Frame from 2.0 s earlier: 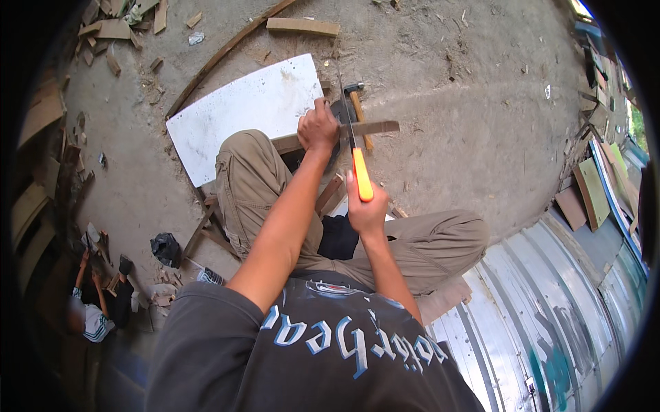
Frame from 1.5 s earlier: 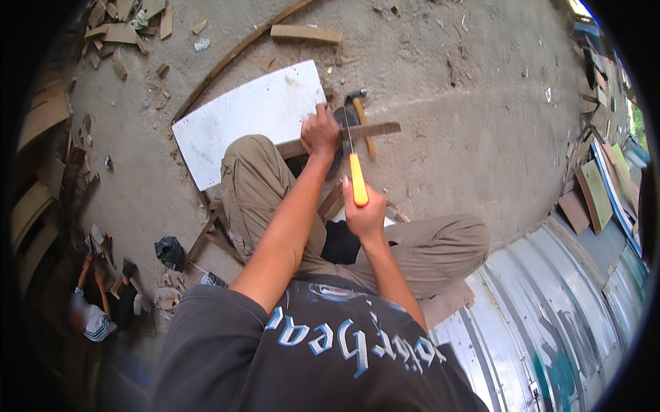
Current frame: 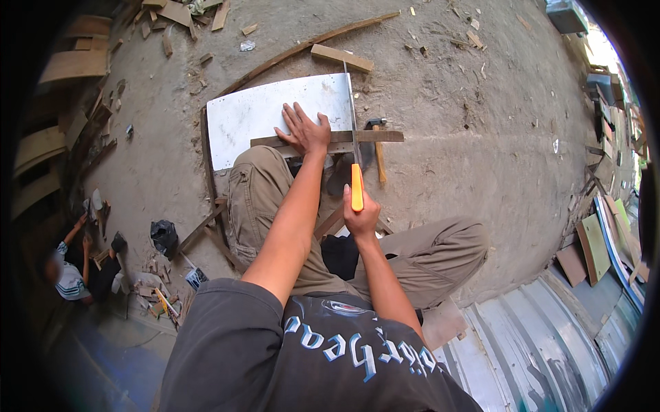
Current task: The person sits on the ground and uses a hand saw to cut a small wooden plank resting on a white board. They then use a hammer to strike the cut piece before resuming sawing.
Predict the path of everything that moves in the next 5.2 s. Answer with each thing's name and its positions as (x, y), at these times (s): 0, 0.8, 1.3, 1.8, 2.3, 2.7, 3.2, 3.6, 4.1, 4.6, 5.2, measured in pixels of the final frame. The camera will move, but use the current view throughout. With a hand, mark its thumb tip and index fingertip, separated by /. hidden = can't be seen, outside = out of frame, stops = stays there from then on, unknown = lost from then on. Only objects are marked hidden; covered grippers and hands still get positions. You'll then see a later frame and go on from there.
hand saw with orange handle: (356, 154) (366, 158) (374, 205) (377, 205) (375, 195) (374, 210) (372, 196) (372, 220) (375, 216) (374, 202) (369, 161)
small dark wooden plank: (328, 138) (343, 146) (347, 156) (347, 155) (346, 158) (346, 155) (346, 155) (346, 157) (347, 154) (346, 152) (349, 138)
left hand: (320, 116)/(294, 103) (352, 124)/(347, 111) (360, 134)/(354, 141) (360, 134)/(353, 140) (360, 137)/(355, 144) (356, 136)/(352, 143) (355, 135)/(350, 142) (354, 135)/(349, 143) (353, 136)/(349, 143) (353, 133)/(349, 140) (354, 122)/(350, 129)
right hand: (346, 188)/(352, 199) (357, 189)/(361, 202) (372, 237)/(371, 247) (372, 238)/(374, 248) (371, 224)/(372, 238) (369, 242)/(369, 248) (365, 222)/(367, 233) (363, 251)/(364, 259) (364, 246)/(365, 256) (366, 229)/(368, 242) (363, 200)/(366, 214)

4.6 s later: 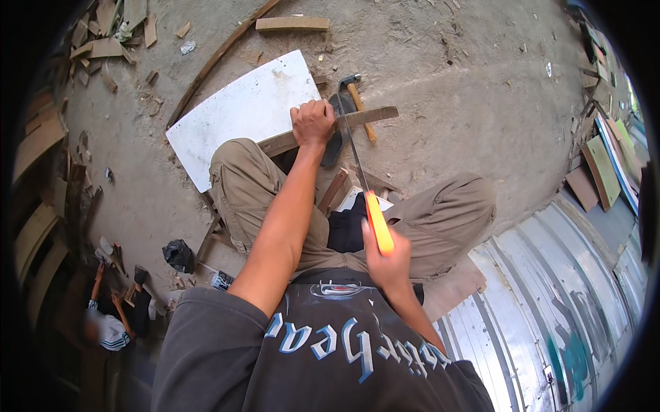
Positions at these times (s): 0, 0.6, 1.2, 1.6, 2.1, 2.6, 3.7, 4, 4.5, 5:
hand saw with orange handle: (365, 185) (349, 142) (446, 147) (505, 144) outside outside (424, 50) (408, 95) (393, 99) (368, 122)
small dark wooden plank: (325, 126) (324, 110) (321, 113) (322, 109) (339, 76) (318, 42) (318, 80) (290, 105) (298, 97) (299, 97)
left hand: (326, 104)/(324, 112) (324, 92)/(322, 99) (340, 100)/(326, 103) (354, 107)/(341, 89) (383, 68)/(381, 40) (361, 33)/(344, 10) (328, 87)/(320, 66) (305, 106)/(301, 92) (302, 77)/(293, 70) (278, 75)/(245, 76)
right hand: (362, 218)/(368, 228) (352, 188)/(359, 201) (435, 207)/(428, 217) (491, 177)/(477, 186) (524, 29)/(507, 31) outside (409, 43)/(406, 65) (395, 95)/(393, 99) (390, 136)/(389, 140) (381, 166)/(382, 177)

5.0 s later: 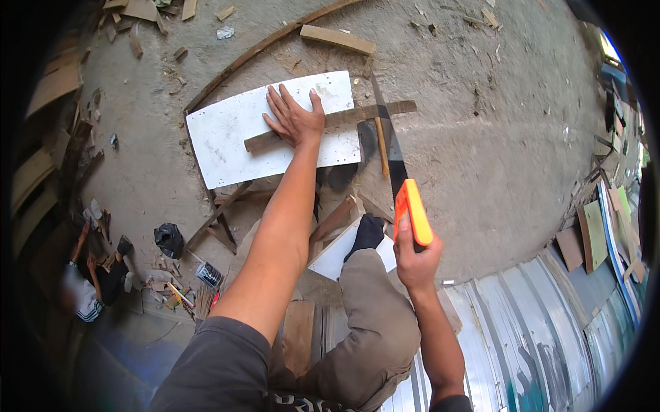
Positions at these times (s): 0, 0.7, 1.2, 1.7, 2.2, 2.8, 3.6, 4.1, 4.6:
hand saw with orange handle: (398, 175) (394, 229) (377, 242) (385, 254) (392, 237) (400, 201) (386, 185) (381, 150) (386, 182)
small dark wooden plank: (330, 121) (336, 160) (336, 149) (338, 144) (338, 142) (339, 146) stops
left hand: (314, 93)/(280, 84) (320, 133)/(294, 113) (319, 126)/(289, 110) (323, 123)/(296, 101) (319, 121)/(288, 104) (319, 129)/(288, 109) stops
right hand: (401, 221)/(398, 228) (383, 282)/(387, 286) (364, 296)/(367, 301) (369, 308)/(376, 315) (386, 292)/(391, 305) (401, 248)/(405, 263) (384, 222)/(384, 234) (379, 195)/(382, 215) (383, 227)/(384, 241)

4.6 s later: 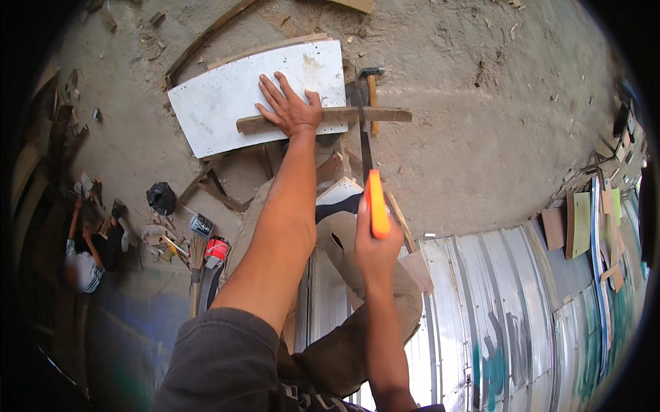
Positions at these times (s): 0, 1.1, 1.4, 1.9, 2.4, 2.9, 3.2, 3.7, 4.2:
hand saw with orange handle: (368, 168) (369, 123) (370, 172) (367, 128) (363, 134) (363, 141) (359, 142) (357, 144) (355, 147)
left hand: (311, 91)/(280, 70) (311, 92)/(280, 71) (311, 93)/(280, 71) (314, 95)/(282, 73) (311, 89)/(281, 71) (323, 140)/(316, 106) (325, 141)/(316, 106) (342, 116)/(335, 89) (340, 99)/(319, 70)
right hand: (360, 212)/(360, 223) (364, 170)/(363, 184) (366, 200)/(364, 212) (362, 173)/(361, 183) (351, 163)/(353, 175) (344, 158)/(350, 159) (341, 157)/(348, 160) (346, 172)/(351, 176) (342, 174)/(346, 186)

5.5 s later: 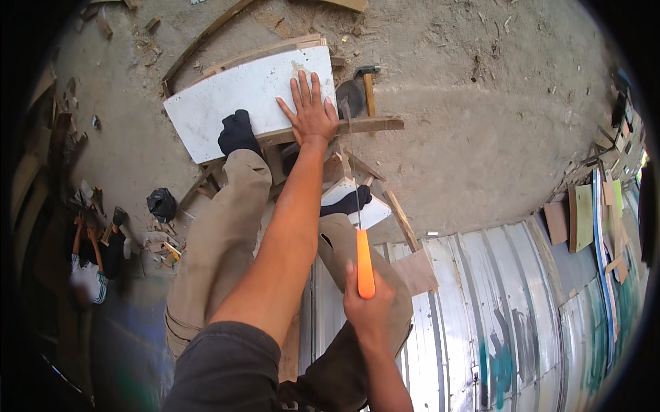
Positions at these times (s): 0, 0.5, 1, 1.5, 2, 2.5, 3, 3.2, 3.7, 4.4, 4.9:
hand saw with orange handle: (360, 218) (362, 219) (359, 183) (358, 148) (364, 160) (434, 177) (458, 221) (518, 318) hidden hidden hidden
small dark wooden plank: (326, 129) (326, 129) (327, 129) (328, 128) (325, 120) (326, 117) (333, 187) (312, 294) outside outside outside
right hand: (348, 252)/(353, 255) (353, 247)/(356, 251) (351, 214)/(354, 223) (348, 188)/(351, 197) (353, 197)/(356, 204) (429, 197)/(417, 206) (437, 253)/(434, 236) (451, 350)/(463, 322) unknown

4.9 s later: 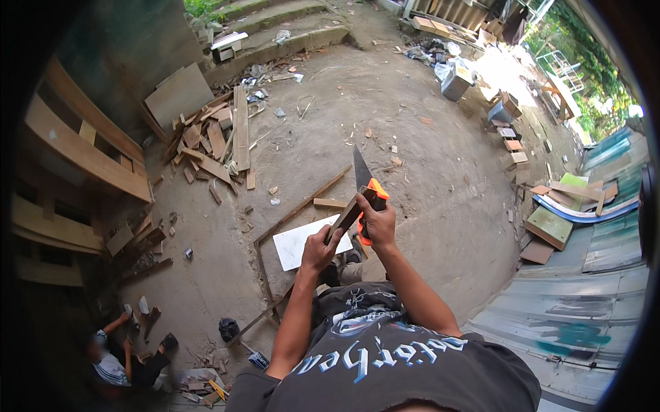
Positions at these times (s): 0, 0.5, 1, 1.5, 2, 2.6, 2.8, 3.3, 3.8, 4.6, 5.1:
hand saw with orange handle: (365, 180) (437, 154) (446, 142) (445, 148) (419, 168) (416, 208) (415, 214) (373, 228) (364, 238) (363, 256) (362, 254)
small dark wooden plank: (338, 229) (390, 196) (391, 154) (398, 171) (369, 199) (327, 232) (322, 235) (330, 248) (328, 245) (338, 244) (340, 245)
left hand: (342, 229)/(335, 237) (401, 199)/(398, 181) (403, 160)/(398, 149) (412, 169)/(403, 168) (382, 204)/(371, 196) (338, 234)/(333, 221) (331, 238)/(329, 225) (335, 251)/(334, 242) (334, 247)/(334, 239) (351, 244)/(349, 238) (351, 246)/(348, 239)
right hand: (360, 196)/(363, 201) (429, 160)/(428, 173) (436, 142)/(434, 153) (436, 148)/(437, 161) (413, 172)/(414, 182) (409, 218)/(403, 229) (400, 225)/(398, 233) (374, 247)/(374, 254) (371, 256)/(368, 261) (369, 268)/(367, 272) (369, 268)/(366, 272)

